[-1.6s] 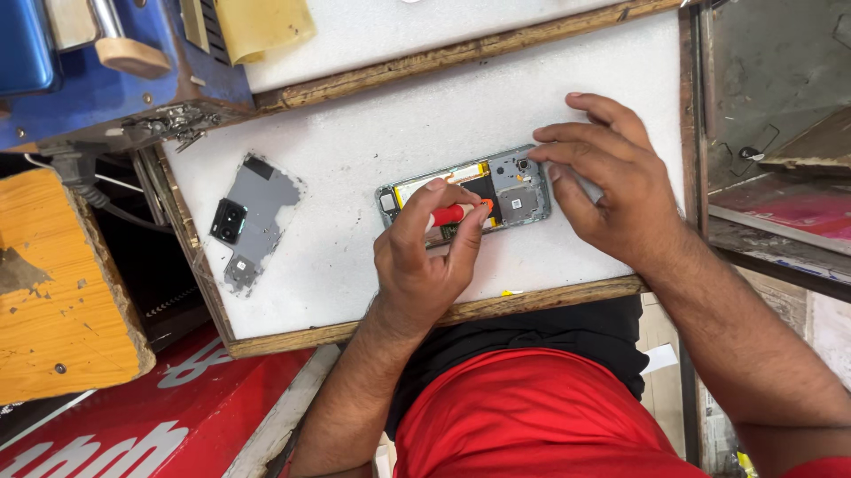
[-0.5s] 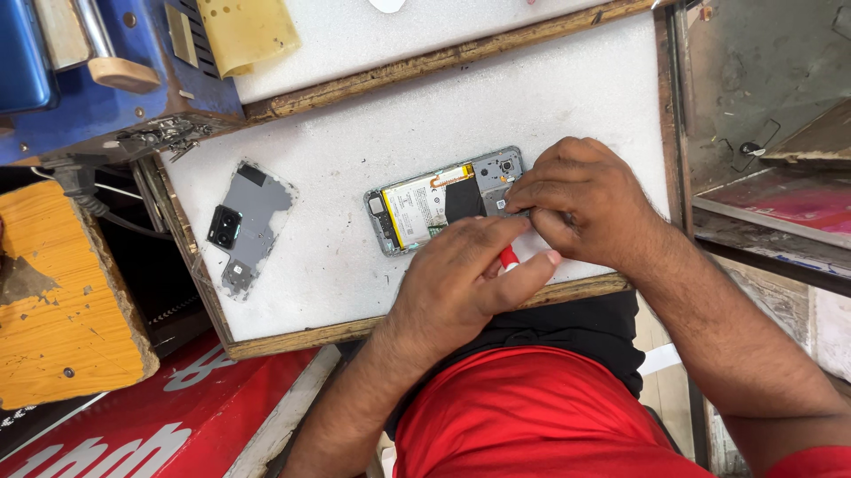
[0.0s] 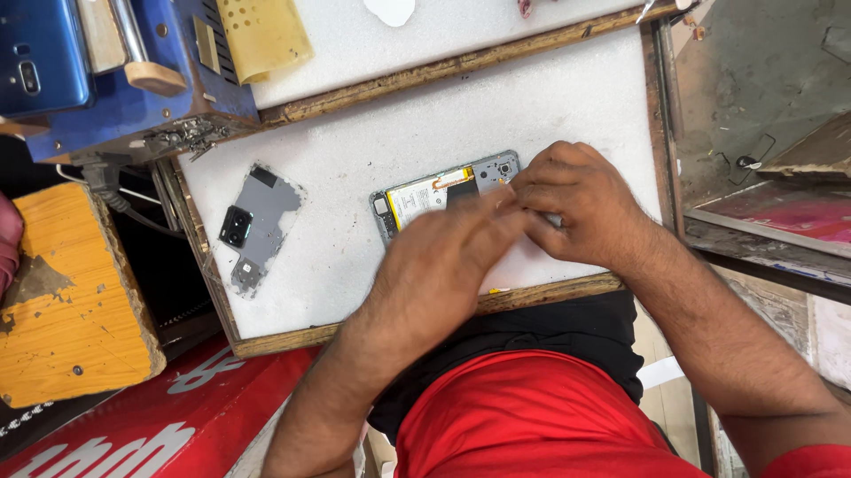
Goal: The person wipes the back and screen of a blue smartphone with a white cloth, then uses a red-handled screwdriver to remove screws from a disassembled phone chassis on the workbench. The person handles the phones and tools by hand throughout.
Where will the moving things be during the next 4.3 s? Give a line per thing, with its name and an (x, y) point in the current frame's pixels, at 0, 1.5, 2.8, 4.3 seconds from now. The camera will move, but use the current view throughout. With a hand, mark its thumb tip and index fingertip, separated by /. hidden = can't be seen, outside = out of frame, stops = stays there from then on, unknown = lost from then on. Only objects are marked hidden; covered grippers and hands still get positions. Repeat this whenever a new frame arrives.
left hand: (497, 244)/(516, 217) (487, 245)/(495, 218) (346, 265)/(306, 251) (355, 276)/(343, 264)
right hand: (530, 213)/(512, 203) (509, 230)/(500, 211) (489, 228)/(487, 218) (414, 215)/(404, 203)

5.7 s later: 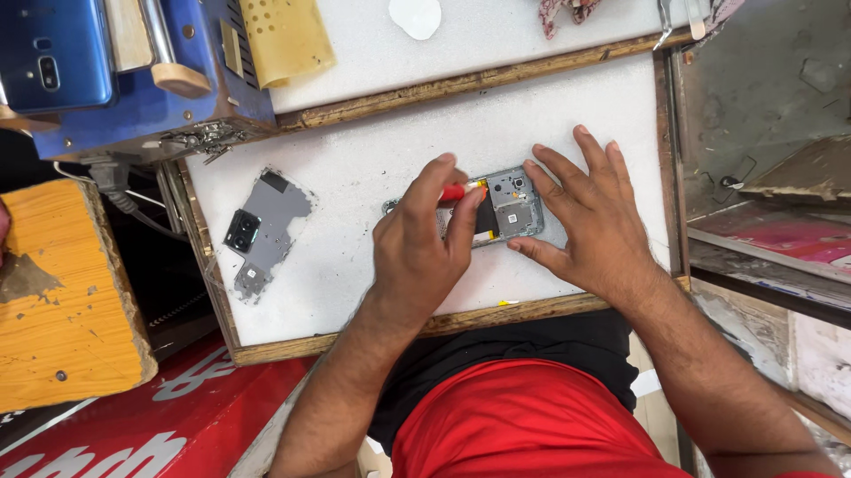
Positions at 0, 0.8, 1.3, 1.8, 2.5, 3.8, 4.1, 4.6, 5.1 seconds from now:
red-handled screwdriver: (459, 191) (482, 184) (495, 179) hidden hidden hidden hidden hidden (453, 181)
left hand: (479, 196)/(446, 164) (500, 186)/(498, 160) (500, 186)/(493, 161) (506, 179)/(516, 148) (496, 170)/(492, 141) (488, 176)/(507, 149) (494, 178)/(491, 144) (496, 181)/(488, 142) (480, 177)/(450, 154)
right hand: (512, 251)/(528, 165) (511, 251)/(527, 168) (513, 252)/(529, 170) (525, 207)/(536, 144) outside (511, 192)/(505, 161) (509, 191)/(504, 160) (502, 193)/(502, 169) (491, 191)/(493, 174)

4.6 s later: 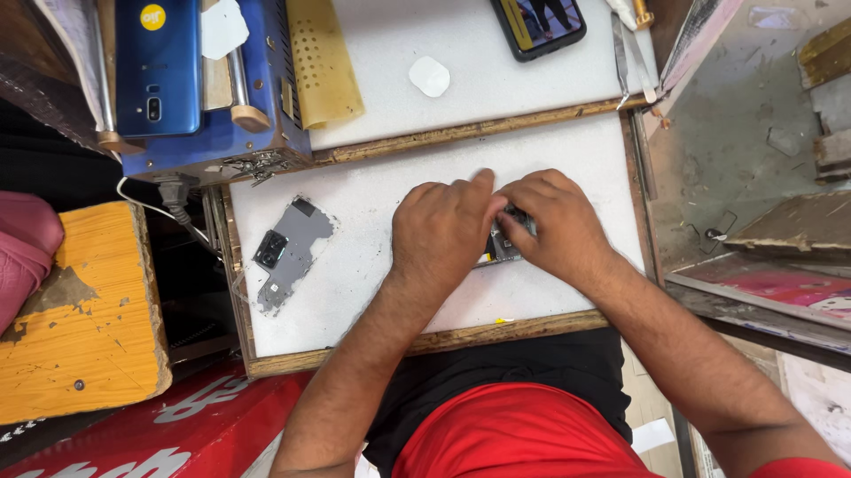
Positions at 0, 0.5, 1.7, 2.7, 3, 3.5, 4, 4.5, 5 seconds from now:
red-handled screwdriver: hidden (464, 204) (459, 210) (415, 213) (410, 219) (397, 231) (401, 295) (407, 316) (468, 213)
left hand: (499, 207)/(493, 173) (486, 202)/(463, 181) (474, 214)/(448, 192) (428, 210)/(397, 199) (422, 216)/(391, 207) (408, 230)/(375, 222) (417, 298)/(380, 292) (424, 316)/(386, 314) (480, 217)/(456, 181)
right hand: (504, 221)/(504, 200) (495, 218)/(496, 204) (507, 216)/(508, 202) (501, 211)/(488, 203) (496, 212)/(486, 204) (491, 209)/(488, 201) (420, 222)/(422, 205) (334, 240)/(315, 228) (550, 218)/(538, 199)

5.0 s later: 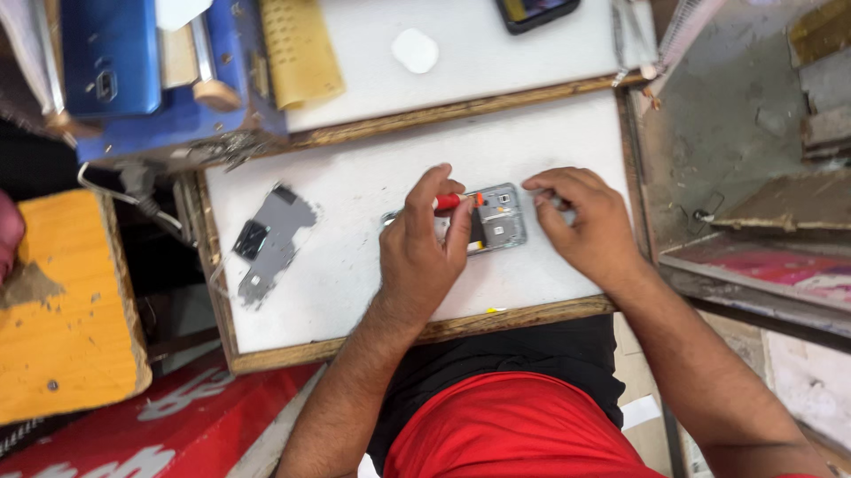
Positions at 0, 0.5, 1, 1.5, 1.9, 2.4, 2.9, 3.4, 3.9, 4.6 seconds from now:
red-handled screwdriver: (456, 200) (491, 180) hidden hidden hidden hidden (460, 189) (434, 231) (479, 220) hidden
left hand: (469, 204)/(442, 166) (499, 183)/(490, 141) (523, 187)/(546, 153) (514, 189)/(547, 156) (515, 180)/(517, 144) (518, 186)/(507, 165) (481, 186)/(452, 166) (456, 229)/(423, 210) (505, 223)/(478, 197) (532, 221)/(556, 203)
right hand: (542, 202)/(529, 182) (534, 205)/(526, 182) (528, 211)/(531, 189) (527, 211)/(524, 186) (527, 214)/(519, 187) (523, 213)/(519, 188) (521, 208)/(516, 188) (526, 194)/(502, 184) (518, 194)/(502, 183) (511, 192)/(510, 177)

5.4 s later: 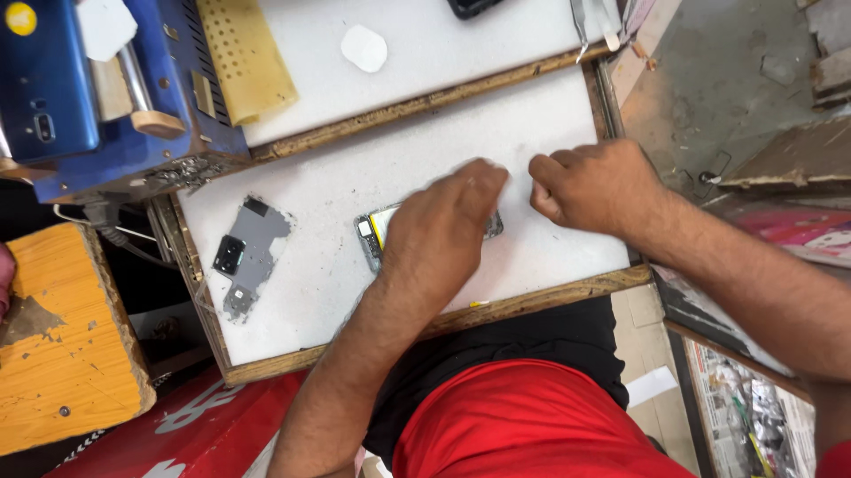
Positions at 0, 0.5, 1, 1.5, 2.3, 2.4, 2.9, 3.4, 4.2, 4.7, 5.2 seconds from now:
red-handled screwdriver: hidden hidden hidden (458, 205) (331, 287) (336, 298) (344, 323) (346, 317) (442, 240) hidden hidden
left hand: (484, 200)/(499, 174) (485, 196)/(476, 164) (474, 200)/(479, 163) (472, 205)/(455, 177) (344, 282)/(306, 275) (346, 293)/(311, 286) (359, 319)/(320, 318) (356, 314)/(319, 309) (461, 238)/(426, 215) (497, 242)/(509, 223) (511, 233)/(503, 214)
right hand: (538, 178)/(554, 176) (525, 199)/(526, 204) (509, 206)/(504, 194) (492, 213)/(491, 202) (470, 213)/(476, 204) (458, 211)/(469, 205) (254, 270)/(254, 248) (269, 244)/(223, 244) (507, 244)/(496, 214) (508, 246)/(508, 217) (513, 248)/(510, 220)

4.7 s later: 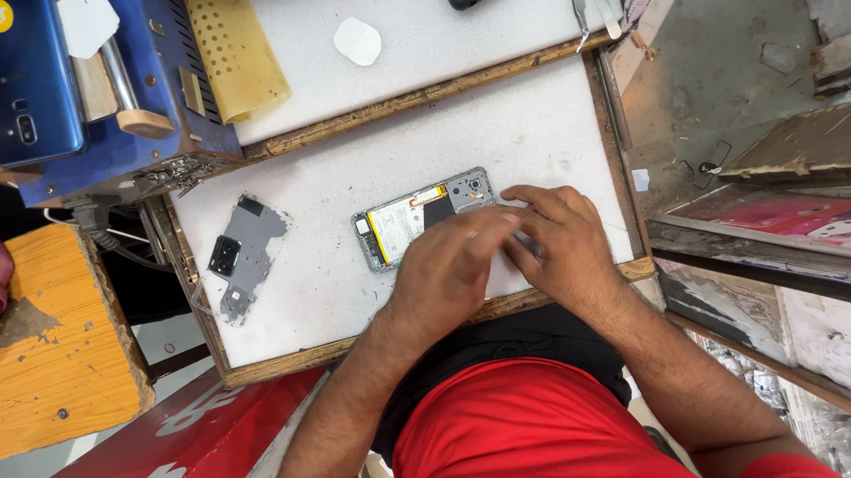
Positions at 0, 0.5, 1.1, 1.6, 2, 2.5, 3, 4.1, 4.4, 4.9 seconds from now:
red-handled screwdriver: hidden hidden hidden hidden hidden (458, 233) (382, 247) stops
left hand: (492, 239)/(504, 220) (505, 230)/(498, 211) (482, 240)/(503, 202) (496, 232)/(491, 205) (481, 251)/(509, 225) (482, 234)/(457, 211) (385, 241)/(356, 230) stops
right hand: (503, 243)/(503, 214) (508, 245)/(505, 216) (506, 240)/(508, 215) (503, 240)/(501, 216) (505, 250)/(501, 217) (499, 244)/(492, 216) (489, 244)/(493, 232) (494, 242)/(500, 240) (496, 244)/(502, 241) (485, 248)/(492, 232)

